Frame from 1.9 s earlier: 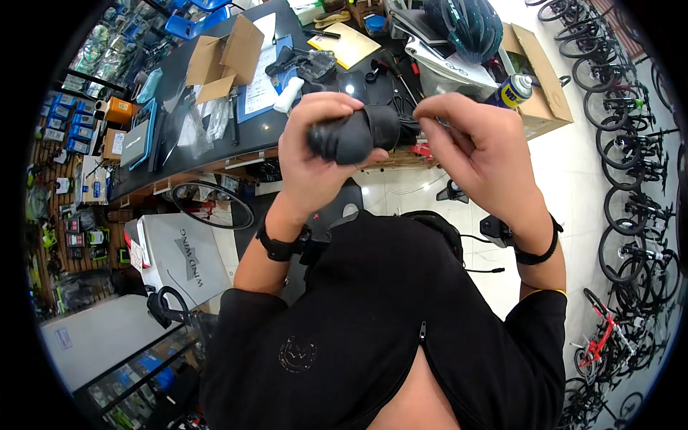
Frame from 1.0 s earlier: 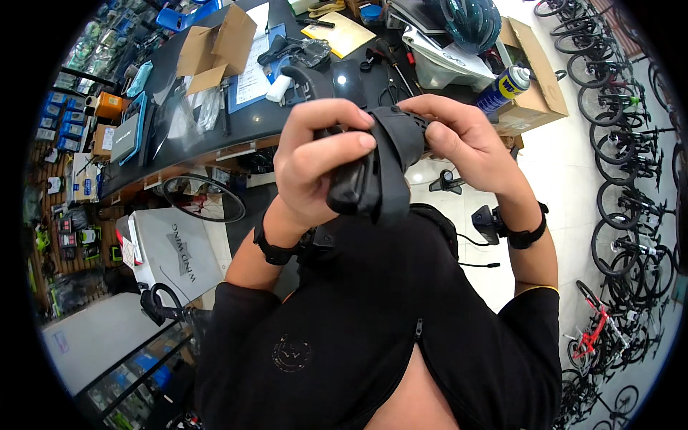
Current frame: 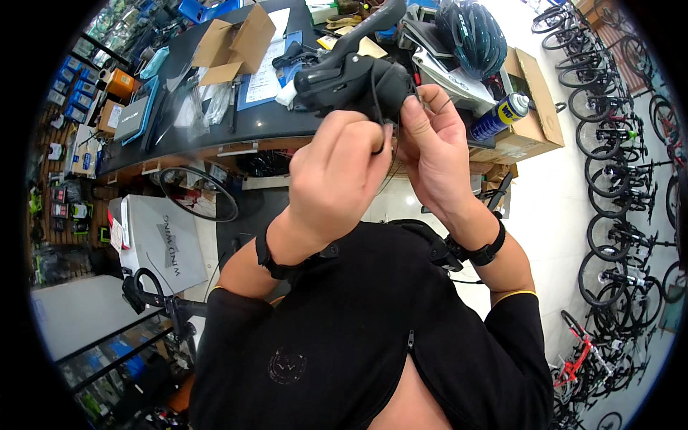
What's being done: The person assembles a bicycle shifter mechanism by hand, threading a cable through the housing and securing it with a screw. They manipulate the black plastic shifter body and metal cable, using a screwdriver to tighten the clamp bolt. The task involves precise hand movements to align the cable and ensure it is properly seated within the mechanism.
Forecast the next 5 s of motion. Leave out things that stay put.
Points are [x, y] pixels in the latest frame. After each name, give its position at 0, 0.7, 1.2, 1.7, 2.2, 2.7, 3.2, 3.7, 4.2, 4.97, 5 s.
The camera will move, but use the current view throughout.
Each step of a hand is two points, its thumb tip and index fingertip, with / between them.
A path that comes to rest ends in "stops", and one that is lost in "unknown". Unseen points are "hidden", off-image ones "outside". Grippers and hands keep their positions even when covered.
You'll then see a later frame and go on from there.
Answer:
black bicycle shifter lever: [357, 84] [364, 88] [389, 73] [362, 129] [347, 134] [345, 179] [364, 224] stops
thin steel shift cable: [393, 161] [401, 181] [406, 193] [402, 215] [398, 196] [393, 174] [394, 233] [409, 229] [412, 229] hidden hidden
left hand: [383, 137]/[375, 139] [404, 163]/[411, 159] [378, 137]/[393, 100] [358, 153]/[375, 99] [362, 157]/[344, 113] [346, 205]/[340, 155] [365, 241]/[374, 211] [365, 256]/[379, 215] [367, 271]/[371, 210] [349, 238]/[376, 200] [348, 231]/[376, 199]
right hand: [409, 94]/[413, 94] [416, 93]/[409, 90] [429, 74]/[402, 88] [386, 105]/[394, 133] [378, 118]/[391, 148] [398, 174]/[399, 179] [398, 240]/[396, 244] [389, 243]/[397, 246] [392, 239]/[398, 241] stops

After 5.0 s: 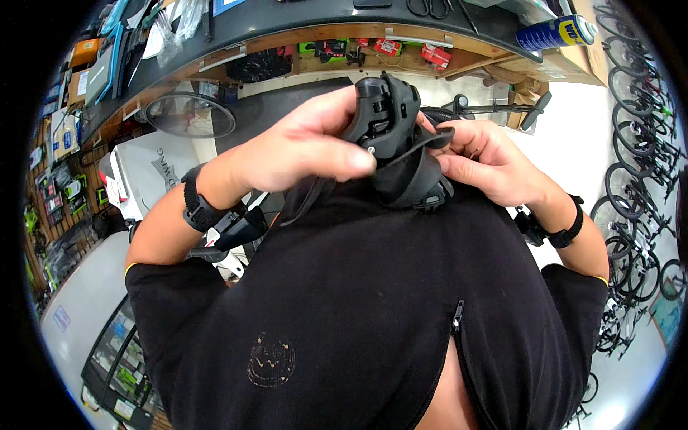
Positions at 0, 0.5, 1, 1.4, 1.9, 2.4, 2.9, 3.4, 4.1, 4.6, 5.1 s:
black bicycle shifter lever: [394, 145] [390, 144] [388, 154] [389, 150] [354, 67] outside outside outside outside outside outside
thin steel shift cable: hidden hidden hidden hidden [469, 86] [480, 32] outside hidden outside outside hidden
left hand: [379, 168]/[415, 109] [379, 160]/[403, 115] [395, 188]/[402, 130] [397, 188]/[404, 118] [346, 69]/[353, 23] [369, 18]/outside outside [447, 23]/outside [416, 28]/outside [401, 4]/outside outside
right hand: [435, 163]/[436, 172] [429, 164]/[431, 173] [424, 172]/[428, 176] [425, 171]/[429, 170] [415, 88]/[444, 38] [393, 41]/outside outside outside outside outside [313, 14]/[377, 1]

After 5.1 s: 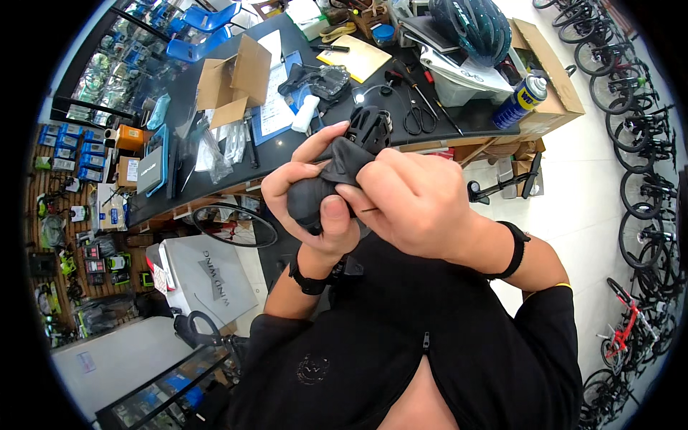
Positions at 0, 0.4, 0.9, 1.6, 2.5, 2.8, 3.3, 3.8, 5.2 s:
black bicycle shifter lever: [339, 169] [340, 172] [327, 183] [307, 150] [300, 159] [309, 159] [305, 174] [300, 178] [324, 176]
thin steel shift cable: [371, 89] [346, 89] [357, 96] [344, 93] [368, 83] [360, 84] [351, 93] [352, 100] [381, 110]
left hand: [335, 201]/[309, 164] [330, 212]/[295, 173] [300, 212]/[279, 172] [258, 155]/[282, 140] [259, 162]/[283, 123] [281, 171]/[293, 130] [279, 192]/[289, 148] [270, 191]/[286, 145] [290, 177]/[319, 142]
right hand: [349, 195]/[377, 188] [380, 181]/[398, 169] [363, 225]/[380, 222] [320, 193]/[337, 194] [342, 235]/[362, 206] [348, 234]/[373, 223] [346, 246]/[374, 232] [352, 211]/[366, 185] [407, 111]/[407, 101]

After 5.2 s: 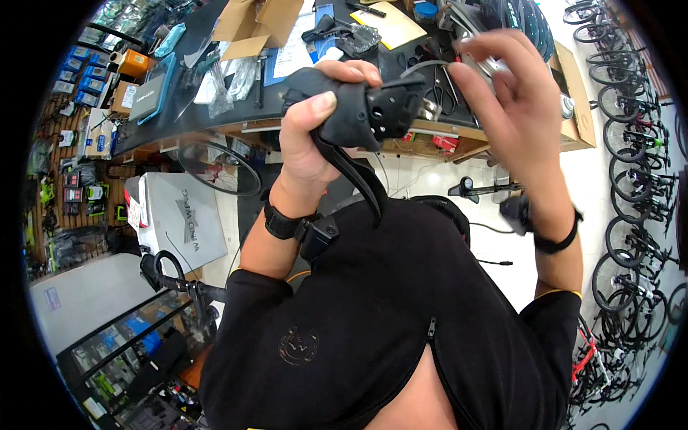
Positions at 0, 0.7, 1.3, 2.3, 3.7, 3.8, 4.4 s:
black bicycle shifter lever: [353, 114] [380, 82] [381, 81] [379, 79] [394, 117] [394, 116] [369, 103]
thin steel shift cable: [435, 63] [452, 54] [445, 52] hidden hidden hidden hidden
left hand: [314, 105]/[357, 77] [353, 63]/[378, 46] [366, 68]/[371, 44] [348, 72]/[371, 32] [405, 119]/[405, 79] [403, 116]/[404, 77] [389, 95]/[373, 81]
right hand: [459, 74]/[462, 65] [394, 112]/[424, 96] [416, 94]/[427, 90] [428, 71]/[439, 82] [377, 104]/[403, 92] [378, 103]/[402, 93] [400, 115]/[417, 123]

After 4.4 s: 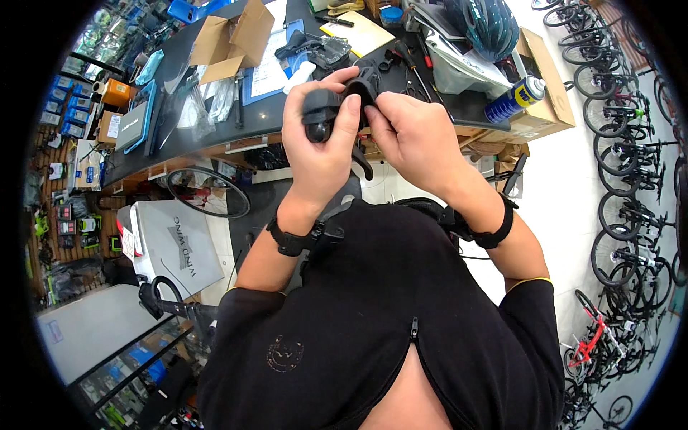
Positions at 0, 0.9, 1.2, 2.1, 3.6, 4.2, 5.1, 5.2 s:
black bicycle shifter lever: [339, 107] [314, 105] [324, 95] [317, 90] [307, 129] [330, 146] [317, 150] [319, 155]
thin steel shift cable: hidden [332, 46] [317, 32] [332, 35] [367, 69] [381, 116] [378, 103] [377, 105]
left hand: [355, 97]/[340, 86] [302, 115]/[272, 96] [345, 100]/[318, 76] [304, 90]/[293, 81] [293, 133]/[291, 97] [310, 146]/[326, 114] [311, 169]/[313, 133] [317, 174]/[317, 137]
right hand: [370, 115]/[387, 121] [339, 127]/[363, 111] [355, 107]/[360, 85] [351, 123]/[366, 118] [368, 114]/[389, 69] [390, 114]/[383, 113] [394, 97]/[385, 95] [395, 94]/[390, 94]

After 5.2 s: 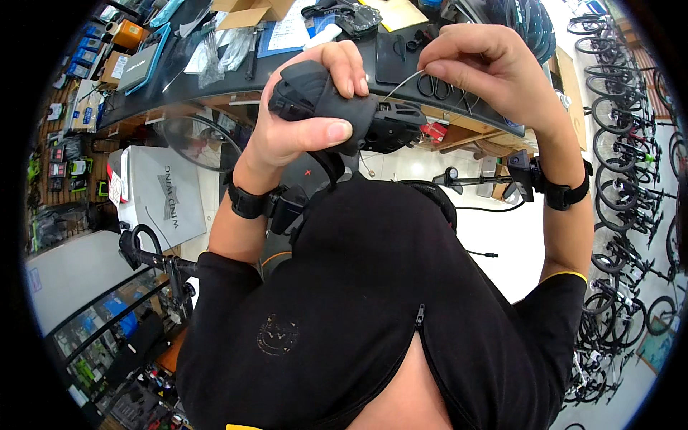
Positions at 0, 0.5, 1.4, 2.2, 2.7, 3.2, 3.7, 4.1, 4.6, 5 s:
black bicycle shifter lever: [346, 112] [348, 121] [320, 106] [291, 75] [331, 79] [291, 84] [299, 102] [261, 106] [208, 107] [209, 144]
thin steel shift cable: [414, 75] [388, 106] [388, 65] [525, 166] [529, 167] [499, 162] [498, 165] [494, 176] [487, 211] [510, 248]
left hand: [341, 131]/[346, 93] [348, 142]/[352, 101] [311, 115]/[316, 76] [283, 75]/[283, 56] [333, 79]/[329, 61] [285, 75]/[281, 58] [299, 87]/[293, 74] [251, 94]/[247, 82] [187, 114]/[189, 103] [179, 145]/[179, 123]
right hand: [435, 69]/[430, 68] [407, 100]/[405, 96] [411, 89]/[408, 60] [611, 191]/[597, 172] [655, 253]/[650, 249] [670, 265]/[666, 261] [645, 281]/[641, 279] [636, 286]/[633, 284] [620, 290]/[617, 288] [575, 222]/[569, 224]

